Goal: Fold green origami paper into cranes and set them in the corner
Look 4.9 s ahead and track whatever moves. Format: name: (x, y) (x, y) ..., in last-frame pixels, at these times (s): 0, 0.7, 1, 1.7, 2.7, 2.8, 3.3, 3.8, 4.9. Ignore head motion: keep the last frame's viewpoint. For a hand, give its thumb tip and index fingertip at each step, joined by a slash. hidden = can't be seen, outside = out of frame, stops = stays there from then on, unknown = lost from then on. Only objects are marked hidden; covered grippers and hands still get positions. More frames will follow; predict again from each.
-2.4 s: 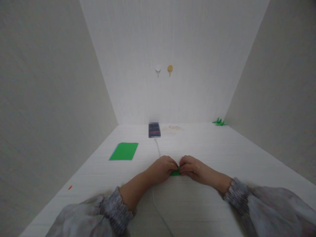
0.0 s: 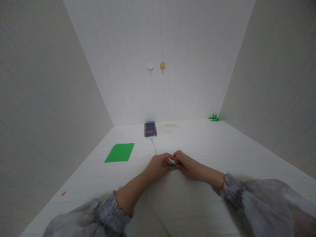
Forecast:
left hand: (174, 169)/(175, 160) (173, 170)/(173, 164) (171, 170)/(172, 165) (170, 171)/(174, 167) (172, 170)/(181, 159) (172, 170)/(184, 158) (162, 155)/(162, 159) (172, 164)/(169, 163) (170, 170)/(170, 168)
right hand: (179, 166)/(178, 167) (181, 167)/(177, 167) (176, 167)/(175, 165) (178, 169)/(175, 166) (172, 171)/(171, 165) (171, 170)/(168, 164) (176, 161)/(169, 156) (172, 164)/(173, 164) (179, 166)/(176, 166)

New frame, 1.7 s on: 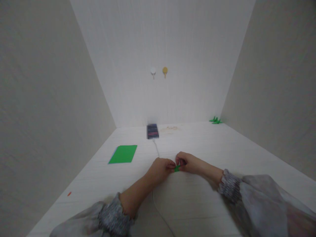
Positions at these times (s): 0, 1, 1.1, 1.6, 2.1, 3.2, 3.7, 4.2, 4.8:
partly folded green paper crane: (177, 169) (179, 166) (181, 165) (175, 164) (177, 165) (177, 167) (179, 165) (175, 159) (170, 149)
left hand: (173, 171)/(177, 167) (175, 169)/(184, 159) (175, 169)/(187, 158) (166, 155)/(165, 159) (175, 164)/(173, 163) (174, 170)/(173, 168) (173, 168)/(173, 163) (176, 163)/(173, 161) (171, 149)/(168, 151)
right hand: (181, 170)/(178, 166) (175, 170)/(174, 165) (174, 169)/(171, 164) (179, 161)/(173, 156) (175, 165)/(176, 164) (182, 166)/(179, 166) (180, 169)/(179, 164) (177, 156)/(177, 147) (172, 148)/(172, 149)

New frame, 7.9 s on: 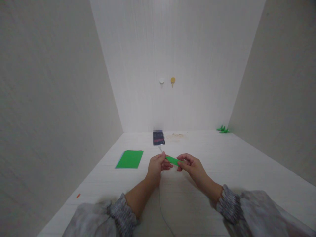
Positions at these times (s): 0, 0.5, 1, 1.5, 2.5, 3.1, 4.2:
partly folded green paper crane: (173, 161) (177, 159) (177, 158) (178, 162) (177, 162) (177, 165) (177, 167)
left hand: (166, 152)/(168, 158) (177, 162)/(176, 163) (177, 161)/(176, 162) (178, 164)/(177, 165) (175, 164)/(176, 167) (176, 165)/(177, 169) (177, 166)/(176, 170)
right hand: (179, 162)/(178, 160) (179, 159)/(181, 156) (179, 161)/(180, 158) (179, 163)/(181, 163) (179, 163)/(179, 165) (179, 165)/(180, 167) (178, 167)/(182, 170)

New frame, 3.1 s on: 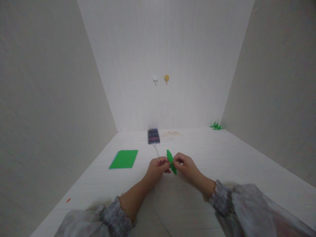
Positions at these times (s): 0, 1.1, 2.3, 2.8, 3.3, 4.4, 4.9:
left hand: (171, 162)/(171, 166) (172, 163)/(171, 167) (171, 159)/(171, 162) (171, 158)/(171, 161) (171, 158)/(169, 157) stops

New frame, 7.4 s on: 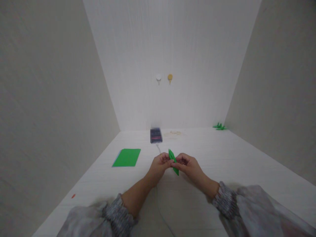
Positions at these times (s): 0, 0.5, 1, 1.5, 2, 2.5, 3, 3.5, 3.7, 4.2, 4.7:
partly folded green paper crane: (174, 162) (174, 163) (174, 165) (173, 165) (173, 166) (173, 166) (174, 166) (174, 165) (173, 165) (175, 167) (175, 169)
left hand: (175, 161)/(174, 159) (176, 161)/(173, 160) (175, 159)/(174, 161) (173, 156)/(173, 159) (173, 155)/(173, 156) (172, 155)/(173, 156) (170, 154)/(172, 153) (173, 157)/(170, 154) (173, 158)/(170, 156) (176, 161)/(170, 151) (173, 156)/(167, 152)
right hand: (173, 164)/(176, 163) (175, 162)/(177, 163) (174, 164)/(176, 165) (173, 164)/(176, 166) (173, 165)/(177, 166) (173, 164)/(174, 165) (173, 163)/(177, 166) (173, 164)/(173, 165) (172, 165)/(174, 168) (173, 165)/(173, 167) (173, 167)/(178, 171)

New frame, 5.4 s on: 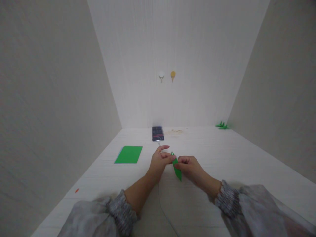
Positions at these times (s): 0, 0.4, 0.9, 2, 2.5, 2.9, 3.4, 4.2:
partly folded green paper crane: (176, 167) (175, 159) (175, 159) (175, 157) (176, 160) (176, 160) (176, 159) (175, 156)
left hand: (175, 156)/(168, 147) (171, 153)/(166, 147) (176, 157)/(173, 157) (175, 156)/(171, 153) (176, 161)/(174, 155) stops
right hand: (175, 165)/(180, 168) (176, 159)/(176, 161) (176, 159)/(176, 161) (176, 158)/(179, 151) (178, 160)/(177, 155) (177, 160)/(177, 157) (179, 159)/(178, 159) (178, 157)/(179, 154)

